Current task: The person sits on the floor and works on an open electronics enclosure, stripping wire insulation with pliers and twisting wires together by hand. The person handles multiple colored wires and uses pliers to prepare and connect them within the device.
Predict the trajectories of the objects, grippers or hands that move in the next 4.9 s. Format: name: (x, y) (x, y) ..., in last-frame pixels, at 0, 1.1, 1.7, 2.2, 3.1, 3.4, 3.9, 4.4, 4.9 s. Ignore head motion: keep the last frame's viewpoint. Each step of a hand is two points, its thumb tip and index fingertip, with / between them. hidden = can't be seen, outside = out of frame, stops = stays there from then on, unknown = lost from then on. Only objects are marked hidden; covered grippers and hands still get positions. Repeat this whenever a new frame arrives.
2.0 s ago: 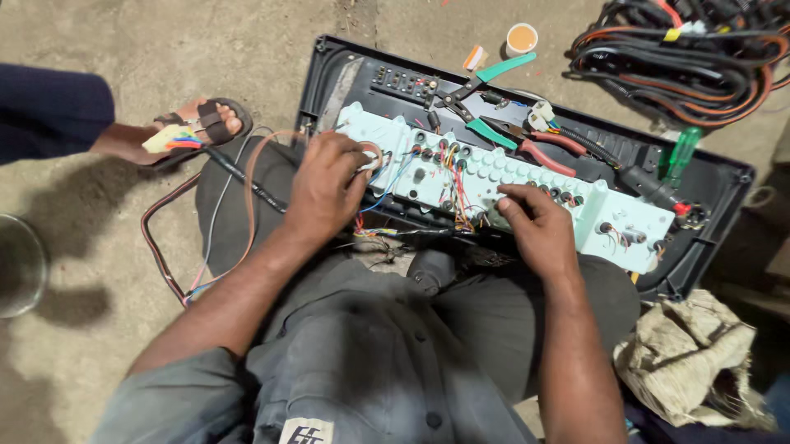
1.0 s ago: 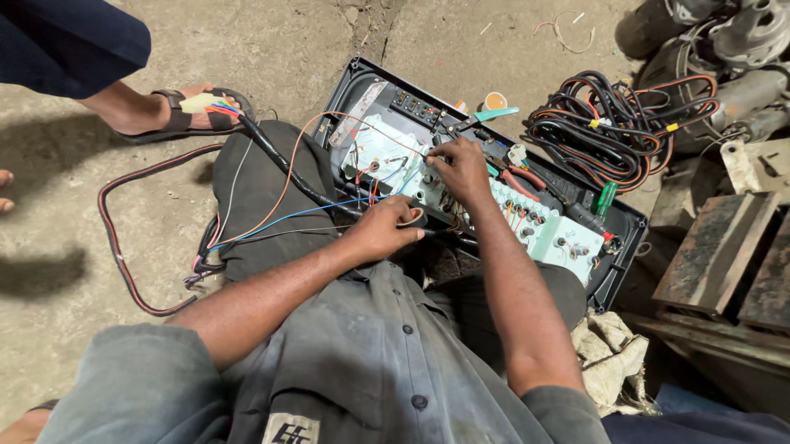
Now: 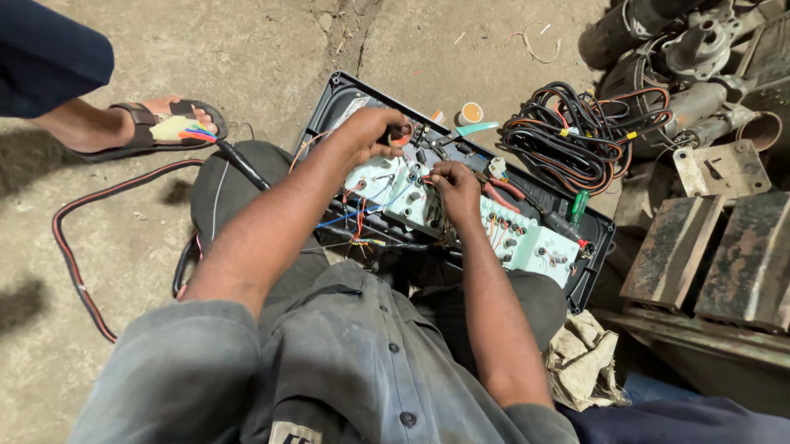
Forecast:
roll of black electrical tape: (397, 132) (370, 180) (393, 176) stops
blue wire: (339, 220) (370, 231) (410, 252) (398, 257) stops
left hand: (412, 115)/(416, 124) (367, 167)/(374, 184) (387, 165)/(388, 167) (383, 158)/(389, 155) (391, 173)/(393, 161) (393, 174)/(394, 163) (392, 179)/(390, 170) stops
right hand: (432, 175)/(434, 170) (418, 183)/(407, 184) (409, 176)/(401, 177) (415, 172)/(406, 178) (415, 181)/(406, 183) (414, 178)/(405, 180) (416, 181)/(405, 179) (416, 181)/(406, 183) (413, 184)/(399, 179)

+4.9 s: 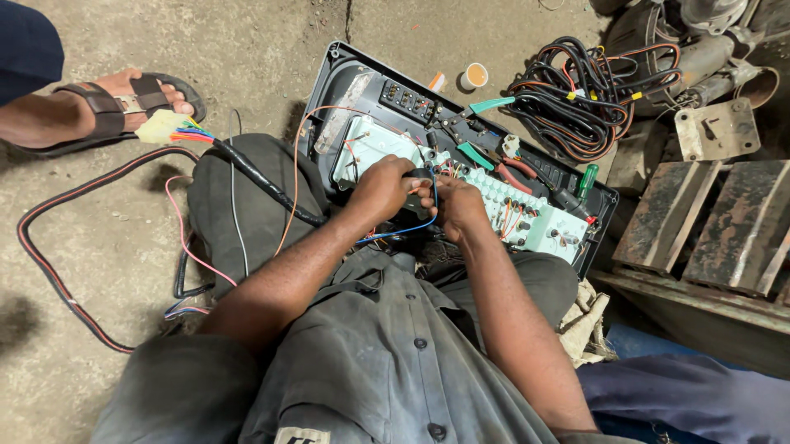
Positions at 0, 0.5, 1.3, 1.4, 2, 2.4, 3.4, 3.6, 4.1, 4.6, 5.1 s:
roll of black electrical tape: (418, 175) (411, 177) (417, 172) (416, 172) (414, 171) (416, 172) (421, 168) (420, 166) (421, 159) (441, 178) (439, 161)
blue wire: (400, 231) (398, 230) (403, 212) (401, 213) (398, 219) (398, 223) (396, 227) (393, 231) (397, 232) (396, 233) (377, 240)
left hand: (416, 182)/(410, 174) (411, 179)/(403, 172) (415, 179)/(410, 168) (415, 180)/(410, 168) (420, 168)/(408, 170) (420, 171)/(412, 169) (427, 165)/(419, 156) (427, 163)/(417, 155) (435, 164)/(416, 146) (451, 150)/(431, 156) (438, 151)/(424, 149)

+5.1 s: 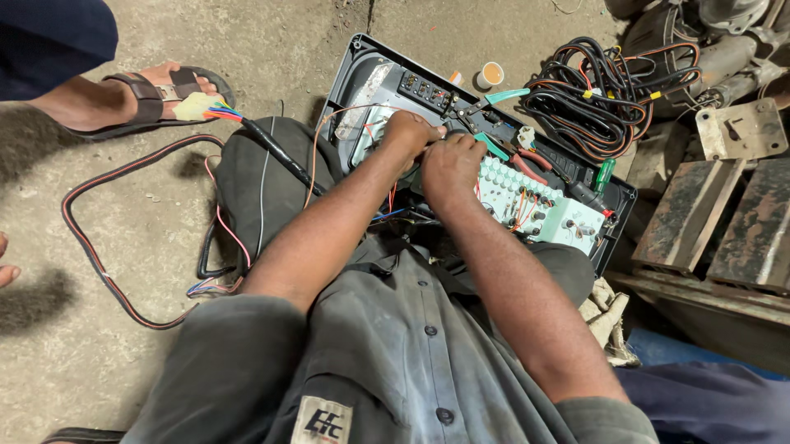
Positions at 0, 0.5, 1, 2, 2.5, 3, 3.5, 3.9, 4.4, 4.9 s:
roll of black electrical tape: (454, 136) hidden hidden (461, 143) (480, 144) (495, 152) (486, 166) (466, 169) (462, 159) (486, 158)
blue wire: (393, 213) (418, 193) (446, 186) (417, 194) hidden hidden hidden hidden hidden hidden
left hand: (453, 125)/(440, 123) (444, 158)/(452, 163) (448, 142)/(430, 138) (470, 162)/(466, 112) (458, 146)/(461, 139) (482, 159)/(478, 152) (478, 145)/(473, 142) (466, 148)/(461, 141) (484, 142)/(455, 131) (486, 145)/(464, 127)
right hand: (439, 157)/(445, 151) (441, 150)/(441, 159) (455, 150)/(456, 156) (466, 173)/(462, 168) (487, 150)/(488, 123) (494, 158)/(501, 135) (484, 174)/(493, 157) (475, 178)/(485, 160) (466, 175)/(480, 156) (483, 164)/(486, 157)

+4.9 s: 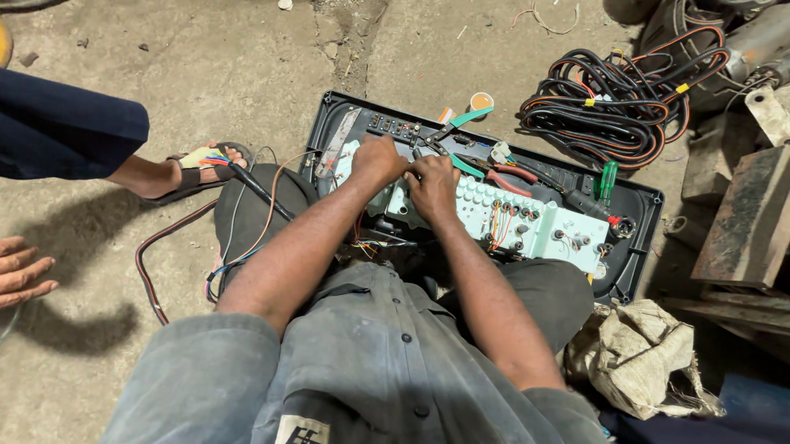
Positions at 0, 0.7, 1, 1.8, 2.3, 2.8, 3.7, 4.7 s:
roll of black electrical tape: (402, 169) (423, 161) (404, 158) (400, 178) (390, 160) (398, 152) (392, 176) (399, 154)
blue wire: hidden (370, 202) (292, 233) (316, 195) (301, 193) (310, 186) (312, 193) (308, 183)
left hand: (409, 158)/(390, 146) (418, 167)/(431, 128) (401, 209)/(392, 187) (409, 190)/(387, 188) (391, 174)/(390, 141) (411, 145)/(394, 127) (394, 193)/(391, 170) (405, 164)/(399, 134)

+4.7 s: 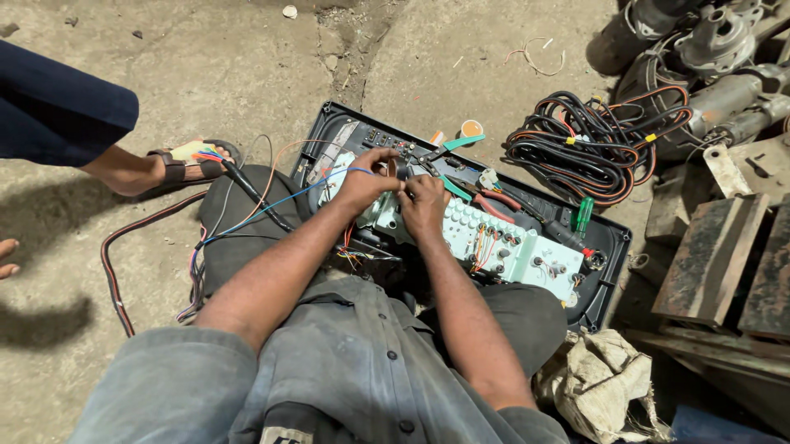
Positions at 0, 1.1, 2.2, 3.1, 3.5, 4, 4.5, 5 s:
roll of black electrical tape: (399, 170) (395, 171) (390, 172) (397, 196) (388, 178) (394, 177) (391, 197) (384, 177)
blue wire: (305, 189) (301, 202) (300, 195) (300, 199) (298, 196) (295, 197) (295, 204) (292, 207)
left hand: (404, 180)/(400, 150) (396, 185)/(403, 147) (376, 174)/(397, 152) (409, 208)/(391, 187) (376, 178)/(397, 157) (415, 184)/(413, 163) (399, 211)/(386, 188) (386, 178)/(381, 159)

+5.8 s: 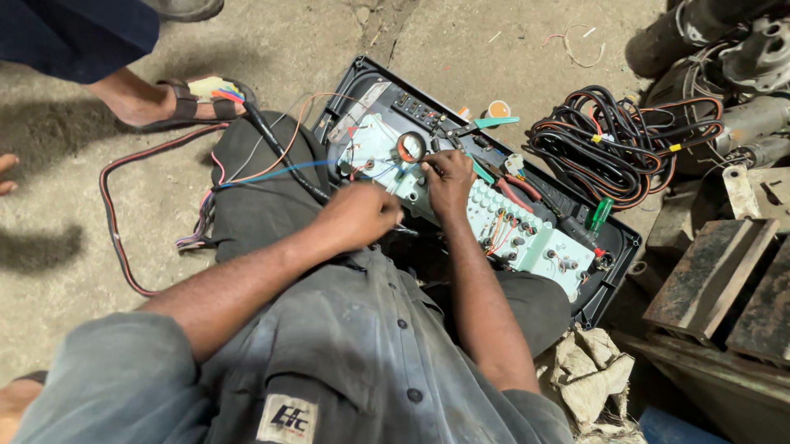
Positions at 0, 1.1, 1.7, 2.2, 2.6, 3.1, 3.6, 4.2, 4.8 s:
roll of black electrical tape: (411, 147) (392, 133) (411, 173) (408, 163) (414, 165) hidden hidden (395, 169) (417, 80)
blue wire: (306, 165) (287, 177) (285, 196) (286, 188) (301, 204) (301, 198) (294, 193) (295, 190) (366, 193)
left hand: (395, 215)/(392, 206) (390, 175)/(398, 166) (394, 157)/(407, 174) (403, 167)/(392, 178) (408, 179)/(407, 176) (406, 158)/(399, 175) (402, 143)/(392, 161) (405, 141)/(402, 159) (426, 85)/(427, 88)
right hand: (419, 164)/(423, 157) (391, 142)/(400, 111) (417, 184)/(430, 175) (413, 149)/(416, 166) (405, 153)/(412, 162) (409, 159)/(414, 166) (407, 153)/(407, 159) (406, 154)/(405, 161) (408, 143)/(401, 155)

